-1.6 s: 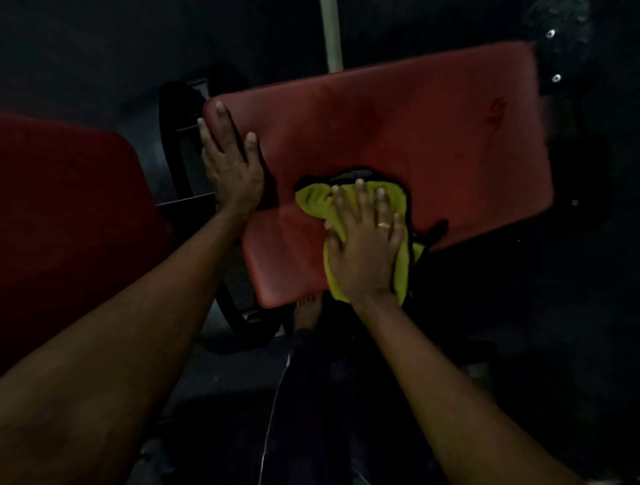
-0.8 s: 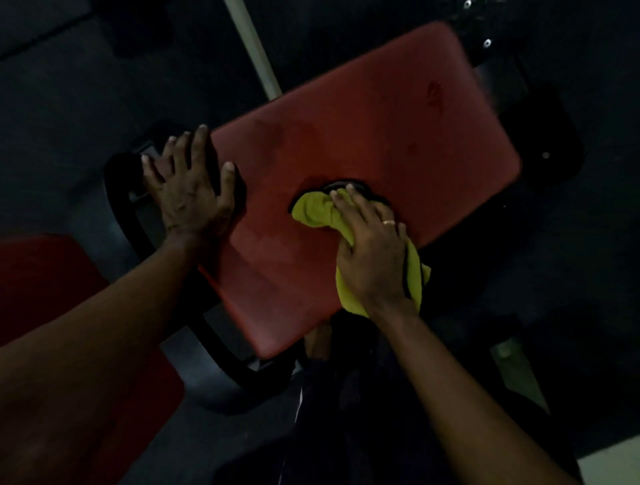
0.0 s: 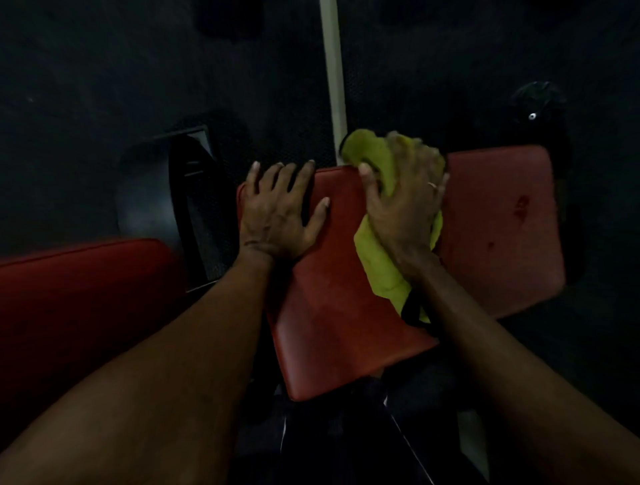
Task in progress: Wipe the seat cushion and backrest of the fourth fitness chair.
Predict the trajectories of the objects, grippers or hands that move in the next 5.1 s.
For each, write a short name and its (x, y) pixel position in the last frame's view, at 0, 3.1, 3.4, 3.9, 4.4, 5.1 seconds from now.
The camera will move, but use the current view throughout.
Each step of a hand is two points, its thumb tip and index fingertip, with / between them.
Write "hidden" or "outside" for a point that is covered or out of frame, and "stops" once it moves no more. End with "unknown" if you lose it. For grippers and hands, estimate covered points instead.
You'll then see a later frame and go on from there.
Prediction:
yellow cleaning cloth with black trim: (393, 218) (426, 340) (492, 329) (450, 324) (422, 262) (426, 162)
left hand: (322, 197)/(302, 163) (358, 218)/(346, 173) (356, 217)/(348, 172) (362, 209)/(352, 163) stops
right hand: (364, 168)/(384, 142) (386, 353)/(419, 303) (461, 334)/(496, 311) (423, 329)/(470, 293) (402, 257)/(430, 222) (399, 152)/(419, 115)

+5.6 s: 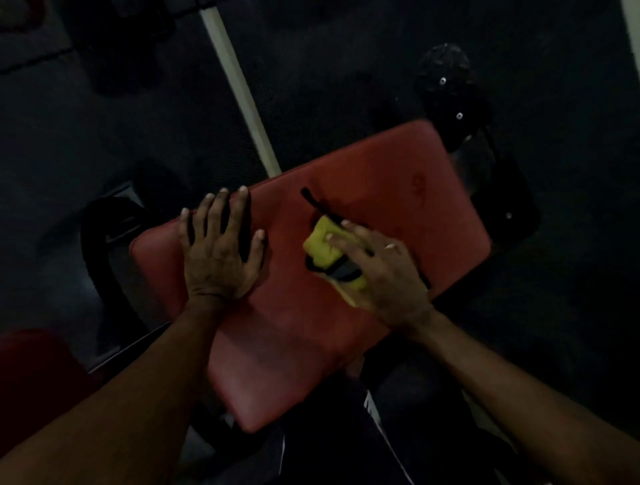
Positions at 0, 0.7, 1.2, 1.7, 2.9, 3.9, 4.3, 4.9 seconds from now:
yellow cleaning cloth with black trim: (345, 260) (411, 312) (417, 258) (425, 200) (419, 160) (479, 265) (474, 287) (463, 189)
left hand: (257, 230)/(236, 188) (324, 201)/(309, 158) unknown
right hand: (340, 267)/(344, 226) (384, 307)/(423, 291) unknown

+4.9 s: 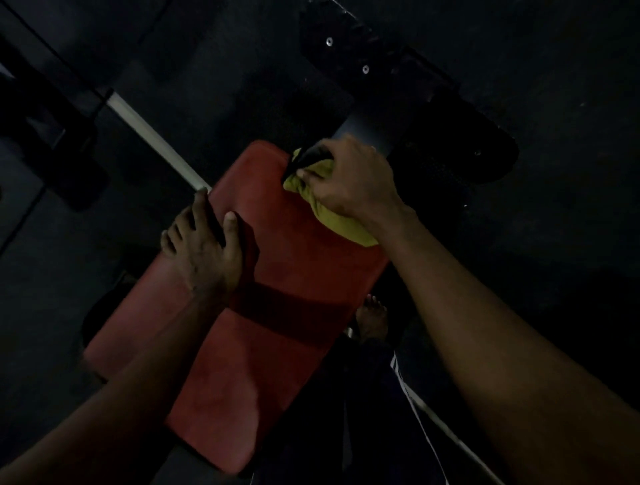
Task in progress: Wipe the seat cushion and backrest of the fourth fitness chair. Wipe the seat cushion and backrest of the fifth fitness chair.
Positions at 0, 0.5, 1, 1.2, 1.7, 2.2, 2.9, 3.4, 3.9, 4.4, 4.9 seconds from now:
yellow cleaning cloth with black trim: (330, 200) (303, 186) (292, 189) (247, 170) (249, 162) (397, 255) (383, 346) hidden hidden hidden hidden
left hand: (230, 214)/(201, 192) (191, 255)/(168, 233) (191, 257)/(170, 234) (190, 258)/(156, 240) (189, 258)/(170, 235) (198, 259)/(172, 236) (171, 273)/(146, 239) unknown
right hand: (294, 168)/(300, 154) (275, 160)/(287, 153) (260, 167)/(279, 144) (214, 154)/(231, 126) (221, 163)/(225, 132) (395, 214)/(425, 204) (395, 300)/(414, 292) unknown

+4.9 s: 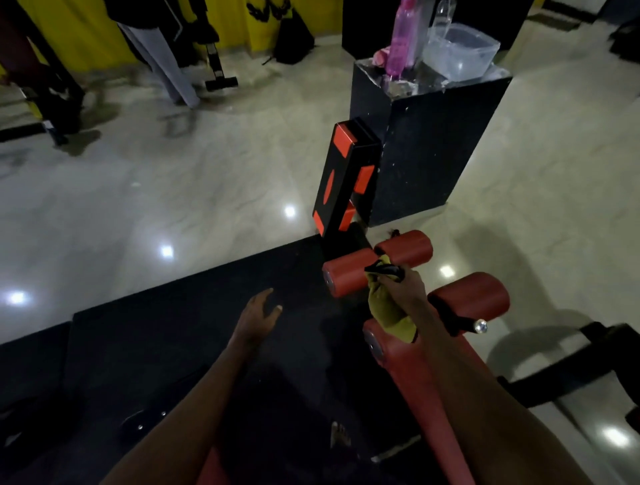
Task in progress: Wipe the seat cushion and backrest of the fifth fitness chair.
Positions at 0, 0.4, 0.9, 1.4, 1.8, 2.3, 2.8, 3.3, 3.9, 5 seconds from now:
yellow cleaning cloth with black trim: (388, 300) (379, 270) (387, 239) (362, 254) (361, 258) (359, 260) (354, 263) (362, 263) (350, 264) (344, 259)
left hand: (280, 307)/(272, 289) (309, 272)/(302, 261) (327, 255)/(325, 249) (332, 264)/(326, 260) (330, 266)/(326, 261) (330, 265)/(327, 260) (326, 266)/(326, 259) (323, 269)/(322, 262) (329, 265)/(322, 264) (320, 256)/(326, 258)
right hand: (380, 277)/(389, 270) (370, 254)/(391, 249) (375, 233)/(397, 225) (355, 255)/(369, 240) (355, 255)/(368, 240) (359, 241)/(377, 237) (350, 249)/(357, 245) (361, 248)/(368, 243) (338, 250)/(349, 246) (340, 250)/(354, 246)

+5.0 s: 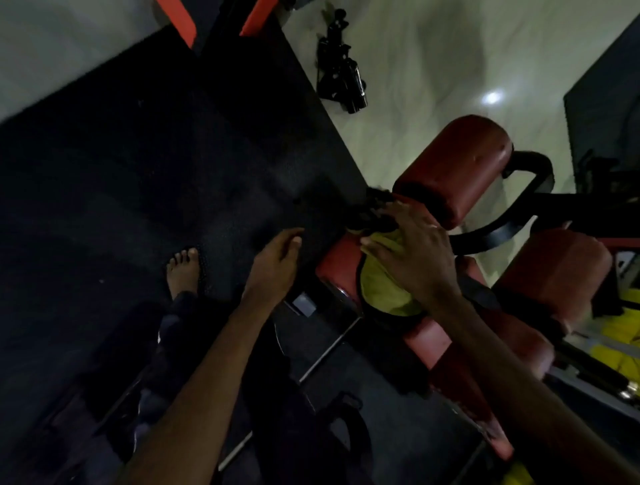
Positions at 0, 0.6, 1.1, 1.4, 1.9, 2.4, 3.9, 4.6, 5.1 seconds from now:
yellow cleaning cloth with black trim: (388, 270) (410, 281) (384, 282) (376, 302) (423, 271) (473, 202) (464, 174) (472, 190) (472, 194)
left hand: (302, 239)/(309, 230) (409, 231)/(393, 202) (443, 252)/(399, 201) (443, 251)/(408, 205) (416, 223)/(404, 198) (437, 191)/(422, 164) (393, 190)/(381, 192) (481, 119)/(480, 120) (489, 119)/(474, 117)
right hand: (370, 238)/(391, 209) (438, 256)/(454, 250) (421, 259)/(399, 255) (419, 266)/(396, 260) (430, 247)/(442, 225) (487, 177)/(505, 172) (441, 140)/(447, 130) (500, 169)/(501, 179) (485, 171)/(503, 176)

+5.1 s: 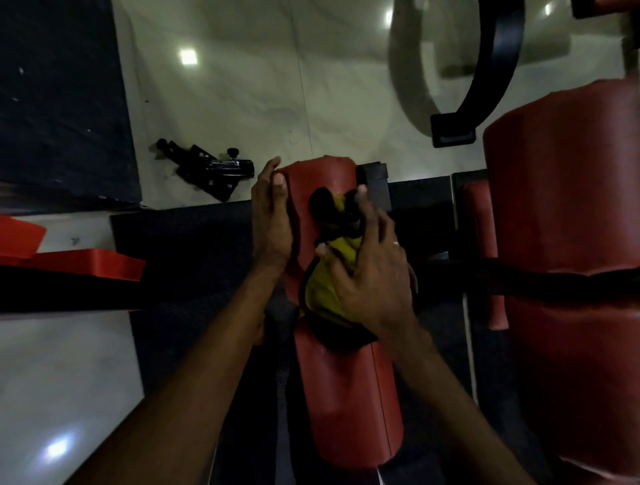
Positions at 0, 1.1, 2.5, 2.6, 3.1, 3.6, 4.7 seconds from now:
yellow cleaning cloth with black trim: (340, 275) (367, 263) outside outside outside outside (631, 432)
left hand: (276, 176)/(277, 162) (309, 158)/(302, 163) (431, 272)/(412, 304) (516, 310)/(485, 322) outside outside outside
right hand: (323, 243)/(354, 197) (371, 205)/(355, 209) outside outside outside outside outside

